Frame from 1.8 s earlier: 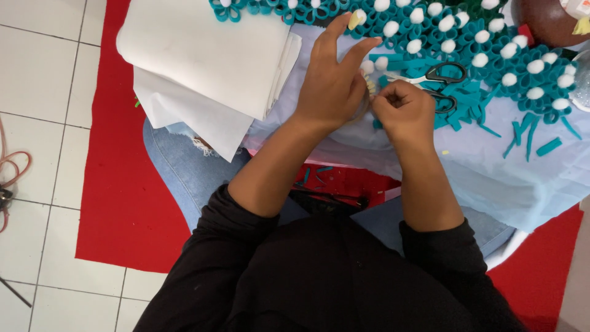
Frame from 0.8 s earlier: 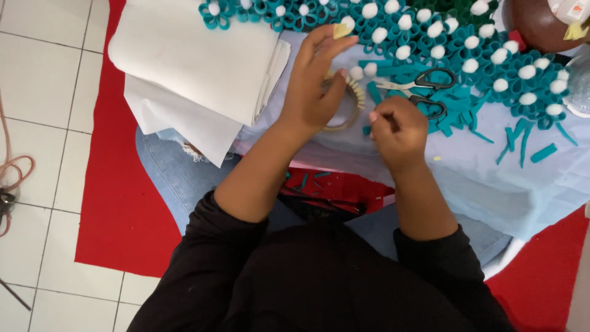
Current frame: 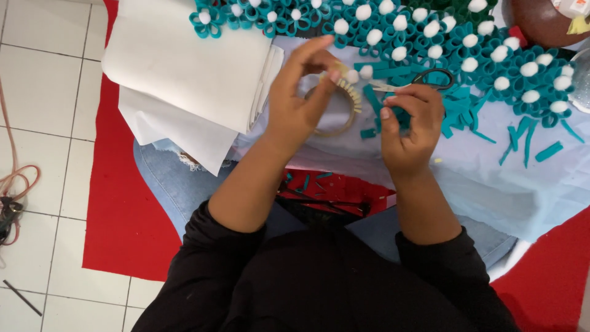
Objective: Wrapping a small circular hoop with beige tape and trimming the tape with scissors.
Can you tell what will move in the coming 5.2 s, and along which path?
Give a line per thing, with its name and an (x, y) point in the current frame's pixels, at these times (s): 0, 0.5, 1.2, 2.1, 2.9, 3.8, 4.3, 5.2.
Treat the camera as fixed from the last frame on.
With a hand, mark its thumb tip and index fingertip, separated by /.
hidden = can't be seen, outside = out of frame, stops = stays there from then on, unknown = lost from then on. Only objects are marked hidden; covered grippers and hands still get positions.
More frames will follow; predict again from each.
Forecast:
black-handled scissors: (411, 86) (411, 86) (414, 91) (457, 87) (371, 118) stops
square piece of beige tape: (339, 70) (310, 50) (327, 58) (329, 60) (346, 69) (353, 84) stops
left hand: (339, 77)/(330, 41) (313, 63)/(300, 23) (324, 73)/(325, 38) (330, 73)/(335, 38) (346, 78)/(326, 30) (352, 93)/(336, 42) stops
right hand: (382, 108)/(389, 101) (368, 116)/(370, 110) (419, 106)/(424, 68) (446, 92)/(473, 55) (362, 137)/(376, 105) (361, 141)/(370, 110) (360, 141)/(369, 110) (363, 137)/(369, 109)

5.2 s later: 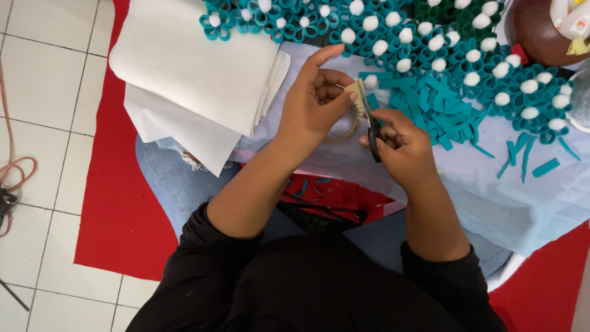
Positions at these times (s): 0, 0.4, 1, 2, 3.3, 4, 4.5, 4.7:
black-handled scissors: (371, 124) (387, 113) (362, 133) (373, 127) stops
square piece of beige tape: (354, 90) (350, 89) (335, 63) (351, 84) (358, 90) stops
left hand: (353, 99)/(341, 49) (349, 98)/(341, 50) (342, 94)/(332, 44) (350, 97)/(333, 44) stops
right hand: (365, 141)/(371, 113) (375, 129)/(391, 104) (363, 153)/(365, 123) (365, 144)/(375, 115) stops

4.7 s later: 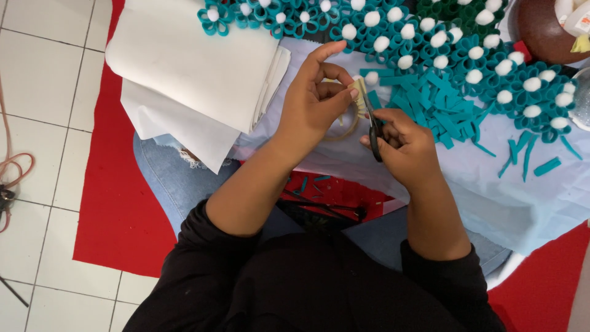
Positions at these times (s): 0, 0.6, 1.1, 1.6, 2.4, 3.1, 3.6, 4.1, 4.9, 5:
black-handled scissors: (372, 122) (370, 129) (369, 133) (377, 134) (375, 135) (385, 124) (376, 125) stops
square piece of beige tape: (359, 88) (354, 64) (355, 62) (368, 80) (364, 86) (360, 80) (361, 87) stops
left hand: (354, 97)/(343, 45) (338, 89)/(333, 42) (347, 91)/(336, 41) (350, 93)/(344, 43) (348, 91)/(347, 46) (349, 88)/(341, 45) (353, 93)/(344, 48) (356, 97)/(351, 51) stops
right hand: (364, 142)/(373, 116) (362, 151)/(373, 119) (361, 152)/(368, 124) (374, 153)/(375, 126) (373, 156)/(366, 131) (371, 144)/(385, 113) (366, 147)/(377, 116) stops

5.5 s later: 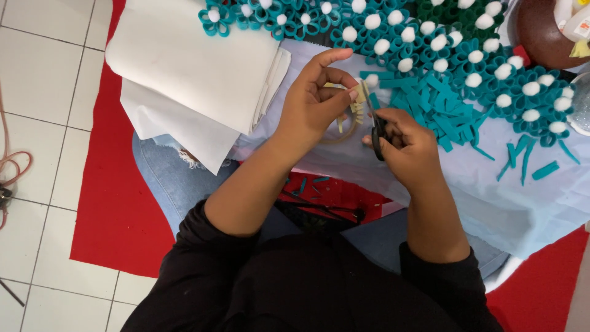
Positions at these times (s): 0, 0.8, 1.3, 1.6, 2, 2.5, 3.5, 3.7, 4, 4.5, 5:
black-handled scissors: (376, 121) (367, 133) (359, 136) (352, 136) (350, 154) (390, 131) (384, 128) (384, 128) (384, 130) (419, 114) (371, 133)
square piece of beige tape: (359, 92) (364, 82) (358, 87) (350, 90) (353, 76) (366, 90) (358, 87) (358, 90) (360, 88) (376, 94) (345, 29)
left hand: (353, 98)/(348, 53) (347, 93)/(345, 51) (342, 99)/(342, 53) (335, 96)/(336, 55) (338, 90)/(333, 51) (349, 94)/(348, 52) (353, 97)/(356, 59) (355, 101)/(358, 59) (351, 96)/(345, 50) (357, 109)/(361, 55) (342, 129)/(311, 32)
right hand: (365, 142)/(375, 114) (361, 154)/(367, 126) (353, 155)/(360, 127) (353, 155)/(355, 125) (361, 175)/(352, 146) (378, 151)/(384, 120) (374, 149)/(382, 118) (372, 149)/(381, 118) (373, 151)/(381, 120) (388, 135)/(420, 105) (357, 149)/(369, 122)

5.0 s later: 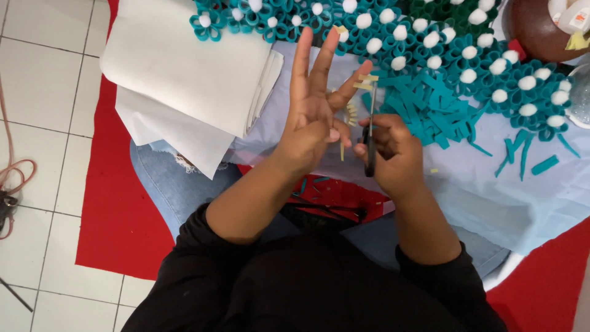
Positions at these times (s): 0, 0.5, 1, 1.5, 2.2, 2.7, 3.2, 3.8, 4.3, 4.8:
black-handled scissors: (370, 134) (357, 137) (355, 135) (354, 134) (355, 138) (347, 145) (349, 148) (347, 145) (364, 135) (365, 132)
square piece of beige tape: (340, 31) (340, 33) (343, 34) (343, 35) (312, 20) (335, 31) (339, 32) (341, 35) (337, 34) (343, 40)
left hand: (339, 131)/(307, 35) (342, 136)/(308, 38) (344, 134)/(313, 41) (342, 132)/(314, 41) (332, 110)/(299, 36) (337, 125)/(322, 43) (339, 120)/(324, 43) (330, 106)/(310, 38) (327, 106)/(313, 40) (333, 109)/(321, 44)
right hand: (356, 150)/(367, 122) (344, 158)/(355, 130) (341, 156)/(355, 128) (341, 156)/(354, 131) (339, 158)/(352, 131) (337, 163)/(343, 136) (359, 158)/(336, 148) (362, 150)/(333, 149) (354, 147)/(357, 126) (349, 147)/(360, 123)

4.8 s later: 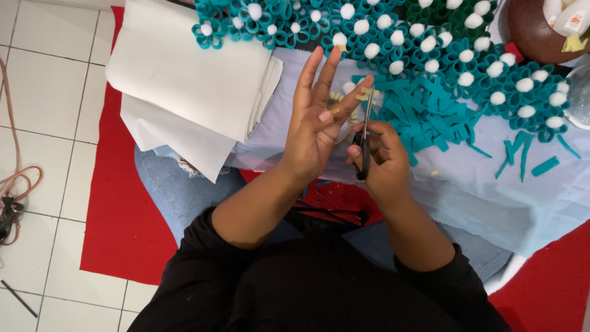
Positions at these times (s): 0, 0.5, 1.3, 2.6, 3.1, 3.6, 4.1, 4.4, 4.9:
black-handled scissors: (364, 136) (360, 137) (356, 145) (418, 116) stops
square piece of beige tape: (340, 48) (338, 50) (328, 42) (346, 41) (349, 43) (342, 36) (381, 63) (381, 66) hidden
left hand: (331, 115)/(319, 52) (337, 121)/(322, 55) (338, 113)/(322, 53) (336, 93)/(336, 49) (331, 94)/(333, 51) (345, 106)/(335, 52) (385, 155)/(396, 105) (389, 158)/(399, 112) (370, 127)/(384, 93)
right hand: (349, 151)/(360, 128) (348, 152)/(358, 128) (340, 163)/(353, 138) (411, 133)/(416, 107) (425, 128)/(431, 111) (389, 108)/(397, 107) (371, 130)/(373, 123) (372, 131)/(375, 117) (385, 132)/(386, 129)

